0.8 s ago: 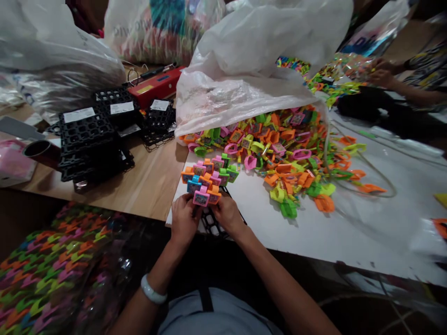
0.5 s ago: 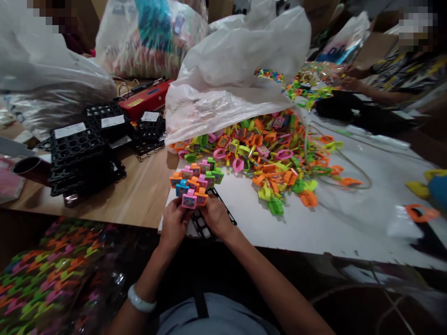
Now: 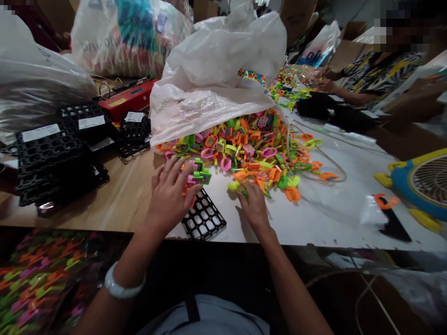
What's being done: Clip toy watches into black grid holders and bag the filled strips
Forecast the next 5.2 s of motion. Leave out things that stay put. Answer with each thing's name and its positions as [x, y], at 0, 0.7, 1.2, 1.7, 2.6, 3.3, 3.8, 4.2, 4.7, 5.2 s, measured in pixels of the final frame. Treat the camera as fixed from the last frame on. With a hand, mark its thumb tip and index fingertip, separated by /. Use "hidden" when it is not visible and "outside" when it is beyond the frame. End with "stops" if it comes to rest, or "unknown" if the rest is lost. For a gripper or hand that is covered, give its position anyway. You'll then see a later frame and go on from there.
yellow toy watch: [235, 188] [232, 177] [205, 193] [207, 197] hidden hidden hidden hidden hidden hidden
green toy watch: [262, 203] [262, 203] [262, 203] [262, 203] [262, 203] [228, 195] [215, 185] [208, 190] hidden hidden
orange toy watch: hidden hidden hidden hidden hidden [261, 190] [261, 190] [261, 190] [263, 193] [218, 179]
left hand: [197, 186]/[194, 167] [203, 182]/[205, 166] [202, 181]/[203, 166] [202, 181]/[203, 165] [211, 184]/[208, 163] [207, 181]/[208, 165] stops
right hand: [243, 191]/[242, 183] [220, 188]/[220, 188] [197, 201]/[195, 197] [199, 203]/[196, 199] [263, 191]/[251, 185] [236, 197]/[236, 196] [206, 194]/[206, 190] [203, 197]/[199, 193] [256, 204]/[265, 206] [207, 189]/[206, 185]

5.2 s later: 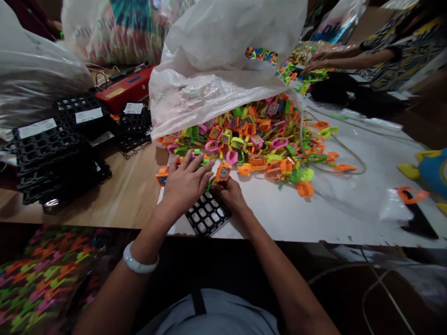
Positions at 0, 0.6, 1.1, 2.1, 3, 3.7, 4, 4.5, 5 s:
orange toy watch: [223, 173] [213, 165] stops
orange toy watch: [244, 170] [244, 170] [248, 168] [189, 200] hidden hidden hidden hidden hidden
yellow toy watch: hidden hidden hidden hidden hidden [271, 155] [215, 185] [213, 192] [200, 193]
left hand: [211, 173]/[213, 160] [216, 181]/[218, 168] [202, 172]/[204, 154] [200, 172]/[203, 159] [209, 180]/[202, 161] [204, 179]/[202, 162] [204, 178]/[203, 162] [197, 173]/[200, 161] [201, 173]/[199, 158]
right hand: [211, 184]/[210, 180] [231, 179]/[226, 175] [243, 176]/[241, 175] [191, 203]/[185, 202] [254, 183]/[253, 179] [258, 171]/[261, 175] [202, 199]/[204, 196] [199, 200]/[198, 197] [198, 201]/[194, 195]

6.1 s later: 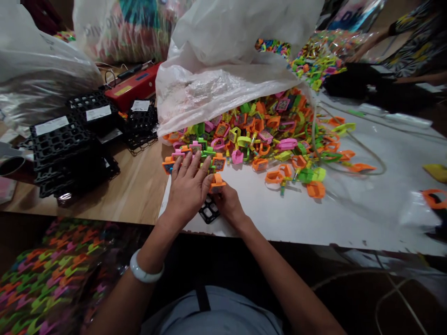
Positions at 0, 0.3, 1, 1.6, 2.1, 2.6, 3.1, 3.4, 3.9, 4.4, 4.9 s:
orange toy watch: [274, 177] [274, 177] [274, 178] [237, 173] [229, 175] hidden hidden hidden hidden hidden hidden
orange toy watch: [286, 171] [286, 171] [286, 171] [286, 171] [286, 171] [286, 171] [254, 170] [237, 171] hidden hidden hidden
orange toy watch: [261, 165] [261, 165] [261, 165] [261, 165] [261, 165] [261, 165] [261, 165] [261, 165] [261, 165] [246, 171] [255, 162]
left hand: [211, 174]/[210, 158] [210, 174]/[209, 158] [221, 172]/[222, 159] [219, 170]/[218, 156] [219, 170]/[219, 156] [224, 169]/[225, 155] [223, 172]/[225, 162] [221, 171]/[224, 158] [230, 176]/[234, 164] unknown
right hand: [212, 190]/[209, 189] [211, 190]/[210, 191] [270, 181]/[266, 175] [220, 185]/[221, 181] [215, 184]/[218, 179] [235, 183]/[236, 184] [234, 183]/[238, 178] [219, 181]/[220, 181] [264, 167]/[258, 161] [261, 173]/[255, 167] [245, 178]/[247, 175]

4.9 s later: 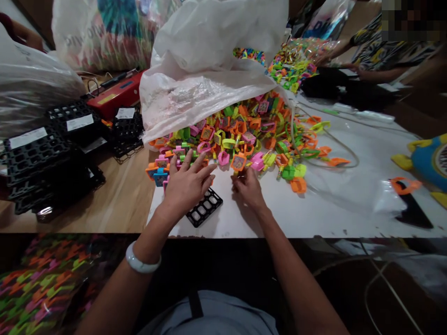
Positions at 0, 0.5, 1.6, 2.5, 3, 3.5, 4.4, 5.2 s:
orange toy watch: [239, 163] [199, 202] [188, 203] [188, 203] [188, 203] [188, 203] [188, 203] hidden
pink toy watch: hidden hidden [262, 158] [267, 156] [200, 193] [199, 201] [197, 198] [193, 194]
pink toy watch: hidden hidden hidden hidden [275, 192] [275, 192] [275, 192] [227, 181]
left hand: [214, 176]/[216, 165] [211, 171]/[215, 161] [172, 207]/[171, 188] [188, 208]/[189, 203] [188, 209]/[189, 203] [188, 208]/[190, 203] [188, 208]/[189, 203] [193, 195]/[187, 176]
right hand: [231, 178]/[234, 176] [190, 210]/[190, 207] [249, 171]/[249, 169] [249, 166]/[253, 170] [195, 202]/[197, 197] [196, 205]/[194, 202] [195, 203]/[192, 196] [220, 193]/[224, 192]

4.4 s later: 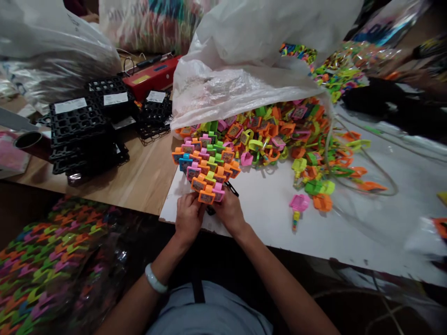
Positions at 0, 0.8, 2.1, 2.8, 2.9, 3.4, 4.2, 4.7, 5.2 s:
black grid holder: [217, 194] [232, 196] stops
pink toy watch: [300, 203] [253, 182] [229, 189] hidden hidden hidden hidden hidden hidden
yellow toy watch: [300, 167] [300, 167] [300, 167] [300, 167] [300, 167] [270, 172] [232, 182] stops
orange toy watch: hidden hidden hidden hidden hidden [311, 169] [311, 169] [311, 169] [297, 168]
left hand: [205, 200]/[206, 196] [218, 190]/[216, 169] [237, 173]/[236, 154] [237, 174]/[237, 158] [239, 173]/[240, 157] [237, 171]/[241, 156] [239, 169]/[238, 151] stops
right hand: [211, 197]/[209, 190] [242, 193]/[243, 193] [214, 191]/[209, 187] [305, 185]/[302, 182] [304, 176]/[302, 175] [256, 180]/[262, 181] [220, 185]/[221, 182] [299, 185]/[302, 185] [304, 178]/[307, 177]

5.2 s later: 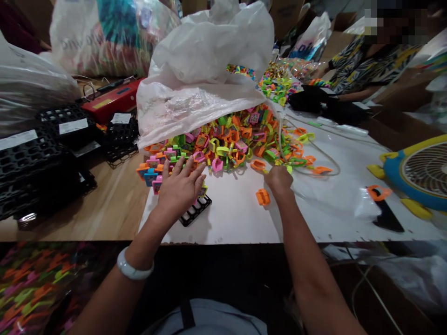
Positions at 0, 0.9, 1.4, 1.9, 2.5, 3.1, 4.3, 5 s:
orange toy watch: [258, 167] [216, 179] [208, 178] hidden hidden hidden hidden hidden
orange toy watch: [263, 197] [263, 197] [263, 197] [263, 197] [263, 197] [263, 197] [278, 197] [296, 200]
pink toy watch: [217, 165] [217, 165] [217, 165] [208, 183] [220, 183] [178, 214] [174, 215] [174, 215]
yellow toy watch: hidden hidden hidden [225, 162] [225, 162] [225, 162] [256, 182] [270, 180]
yellow toy watch: hidden hidden hidden [211, 173] [211, 173] [211, 173] [211, 173] [226, 178]
left hand: [203, 176]/[205, 163] [204, 179]/[205, 163] [211, 186]/[215, 173] [201, 180]/[203, 167] [194, 184]/[197, 168] stops
right hand: [268, 173]/[271, 172] [203, 191]/[204, 187] [201, 192]/[197, 186] [214, 182]/[209, 178] [206, 196]/[205, 194] [176, 219]/[169, 216] [252, 188]/[248, 178] [239, 188]/[231, 183]

